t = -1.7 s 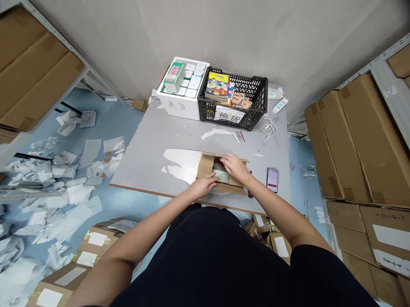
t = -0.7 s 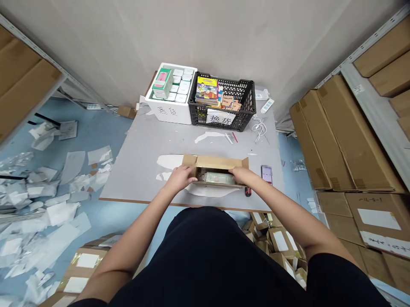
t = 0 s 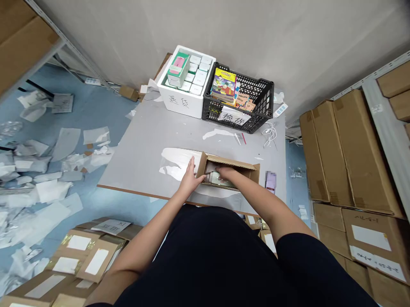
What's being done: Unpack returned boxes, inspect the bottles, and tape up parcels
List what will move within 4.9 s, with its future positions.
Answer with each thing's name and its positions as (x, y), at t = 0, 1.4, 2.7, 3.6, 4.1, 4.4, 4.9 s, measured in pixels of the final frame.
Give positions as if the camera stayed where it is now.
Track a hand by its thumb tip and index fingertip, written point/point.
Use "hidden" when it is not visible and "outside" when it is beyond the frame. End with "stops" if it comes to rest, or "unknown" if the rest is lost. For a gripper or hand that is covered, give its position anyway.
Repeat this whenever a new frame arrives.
brown cardboard shipping box: (228, 173) (219, 151) (223, 154) stops
green and white product box: (220, 179) (244, 149) (217, 190) stops
left hand: (205, 176)/(195, 157) (200, 147)/(200, 145) (218, 195)/(216, 179) (210, 186)/(208, 189) stops
right hand: (220, 179)/(216, 171) (238, 160)/(251, 141) (227, 179)/(225, 180) (221, 194)/(215, 185) (220, 194)/(216, 189) (222, 193)/(215, 185) (217, 188)/(214, 185)

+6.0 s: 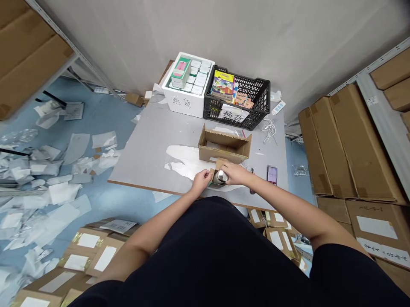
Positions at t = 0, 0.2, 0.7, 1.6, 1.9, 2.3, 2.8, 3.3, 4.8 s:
green and white product box: (217, 178) (217, 175) (217, 171) (226, 159) stops
pale bottle with silver lid: (220, 177) (223, 174) (226, 171) (227, 170) (228, 172) (230, 170) (232, 167) (238, 158) (240, 155)
left hand: (211, 174)/(210, 179) (211, 172)/(210, 177) (209, 168)/(207, 162) (225, 182)/(226, 164) (227, 185)/(226, 165) (231, 185)/(229, 163) (234, 183)/(233, 159) (232, 179)/(230, 161) (223, 174)/(230, 162)
right hand: (227, 181)/(222, 174) (232, 177)/(226, 169) (240, 175)/(235, 167) (239, 182)/(227, 159) (239, 185)/(226, 157) (240, 182)/(231, 145) (242, 179)/(230, 151) (245, 160)/(239, 143) (247, 157)/(242, 143)

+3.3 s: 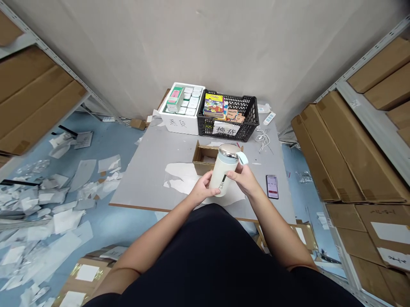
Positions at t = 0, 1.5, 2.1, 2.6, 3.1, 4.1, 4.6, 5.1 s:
green and white product box: (210, 173) (210, 173) (210, 173) (210, 173) (210, 173) (208, 182) stops
pale bottle with silver lid: (224, 171) (225, 167) (222, 171) (220, 174) (221, 182) (216, 183) (213, 186) (211, 186)
left hand: (221, 192)/(220, 174) (211, 187)/(219, 175) (211, 191)/(216, 176) (205, 183)/(216, 177) unknown
right hand: (226, 173)/(224, 156) (227, 169)/(225, 156) (222, 175)/(224, 160) (219, 181)/(227, 159) (224, 187)/(231, 165) (218, 189)/(224, 177) (211, 193)/(216, 183) (210, 193)/(212, 181)

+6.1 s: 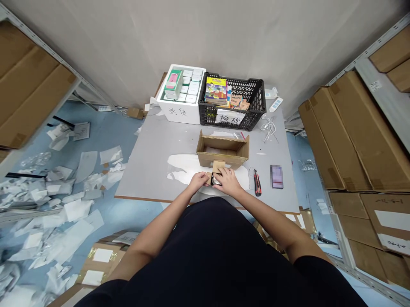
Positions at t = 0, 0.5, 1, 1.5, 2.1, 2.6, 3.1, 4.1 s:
left hand: (211, 177)/(209, 179) (211, 177)/(209, 179) (212, 176)/(211, 177) (214, 179)/(214, 178) (213, 178)/(215, 170) (214, 184)/(215, 175) (214, 185)/(215, 182) (211, 187)/(211, 171)
right hand: (213, 187)/(213, 174) (216, 183)/(212, 174) (220, 179)/(214, 172) (226, 178)/(227, 170) (222, 179)/(222, 169) (222, 184)/(220, 174) (220, 186)/(220, 182) (217, 187)/(219, 173)

